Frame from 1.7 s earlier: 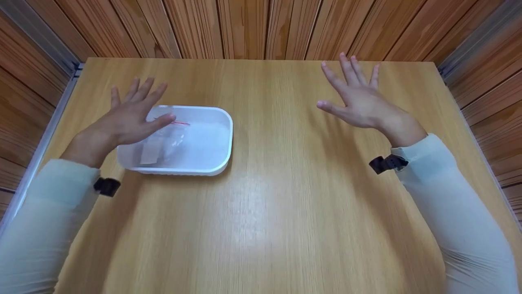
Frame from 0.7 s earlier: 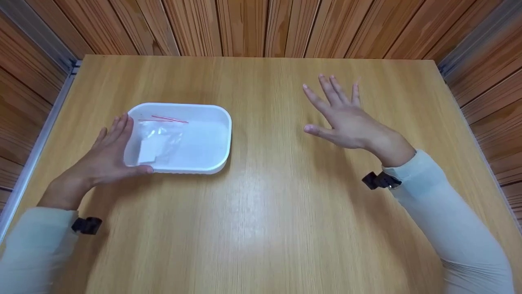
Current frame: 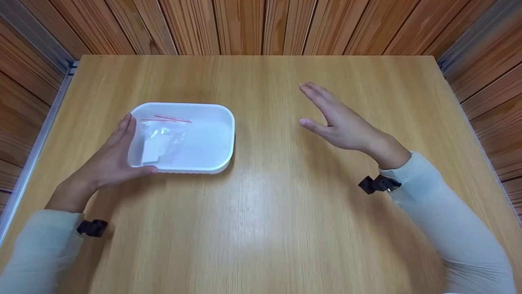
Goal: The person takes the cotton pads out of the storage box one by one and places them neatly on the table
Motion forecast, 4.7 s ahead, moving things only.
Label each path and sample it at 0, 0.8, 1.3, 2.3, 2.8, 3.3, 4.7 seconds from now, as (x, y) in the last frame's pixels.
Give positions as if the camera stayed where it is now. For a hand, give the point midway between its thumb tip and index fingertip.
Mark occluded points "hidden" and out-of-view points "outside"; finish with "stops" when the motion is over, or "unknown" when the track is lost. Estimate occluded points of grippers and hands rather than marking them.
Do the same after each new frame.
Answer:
white plastic storage box: (182, 138) (191, 139) (203, 143) (224, 153) stops
clear zip bag with cotton pad: (165, 140) (165, 140) (165, 140) (165, 140) (165, 140) (165, 140) (200, 155)
left hand: (149, 143) (157, 145) (170, 148) (190, 159) stops
right hand: (304, 104) (300, 98) (289, 101) (256, 100) (235, 109) (224, 118) (202, 137)

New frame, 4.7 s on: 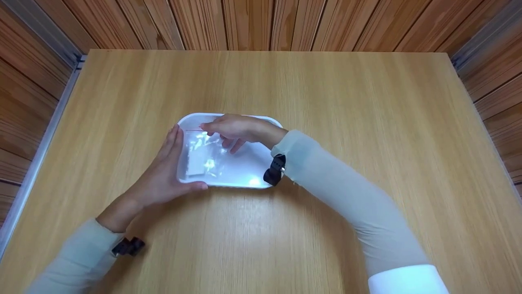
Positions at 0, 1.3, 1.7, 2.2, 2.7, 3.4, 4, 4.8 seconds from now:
clear zip bag with cotton pad: (206, 152) (206, 151) (205, 150) (205, 147) (204, 141) (212, 137) (223, 135) (227, 133)
right hand: (209, 134) (210, 141) (209, 139) (207, 133) (210, 126) (219, 124) (231, 122) (237, 119)

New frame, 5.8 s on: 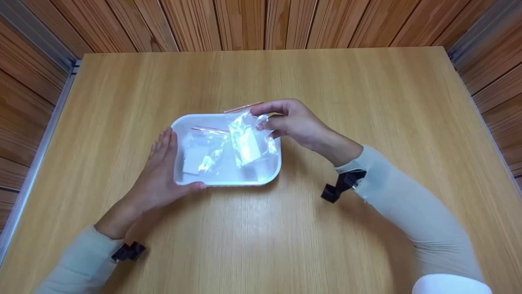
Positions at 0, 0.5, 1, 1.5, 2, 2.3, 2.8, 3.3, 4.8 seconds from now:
clear zip bag with cotton pad: (250, 135) (268, 136) (287, 136) (304, 135) (321, 134) (333, 134) (350, 136) (367, 138) (405, 145)
right hand: (259, 121) (277, 123) (295, 122) (311, 121) (328, 120) (338, 120) (356, 120) (375, 124) (413, 132)

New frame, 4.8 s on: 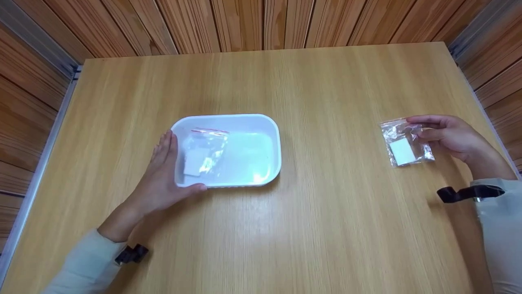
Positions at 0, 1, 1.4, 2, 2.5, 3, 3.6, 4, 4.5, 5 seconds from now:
right hand: (415, 129) (417, 132) (416, 135) (424, 130) (426, 123) (420, 118) (415, 113) (411, 113) (401, 111) (389, 110)

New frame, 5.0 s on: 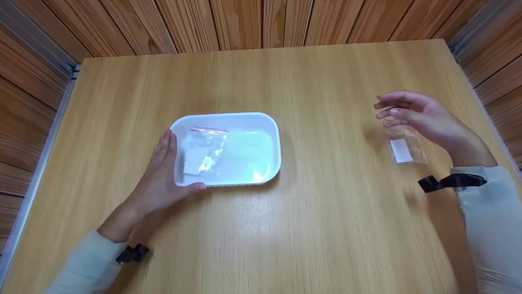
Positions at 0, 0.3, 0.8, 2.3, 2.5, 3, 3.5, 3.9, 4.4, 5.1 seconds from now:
right hand: (389, 108) (381, 105) (360, 105) (309, 106) (304, 106) (284, 108) (266, 113) (251, 115) (234, 116) (222, 126)

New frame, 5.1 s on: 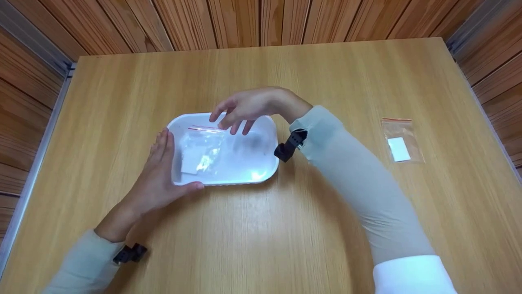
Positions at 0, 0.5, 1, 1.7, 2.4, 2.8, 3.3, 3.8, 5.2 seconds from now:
clear zip bag with cotton pad: (201, 150) (201, 150) (201, 150) (198, 155) stops
right hand: (219, 125) (213, 130) (210, 141) (204, 147) (197, 149) (196, 147) (196, 146) (195, 146) (201, 144)

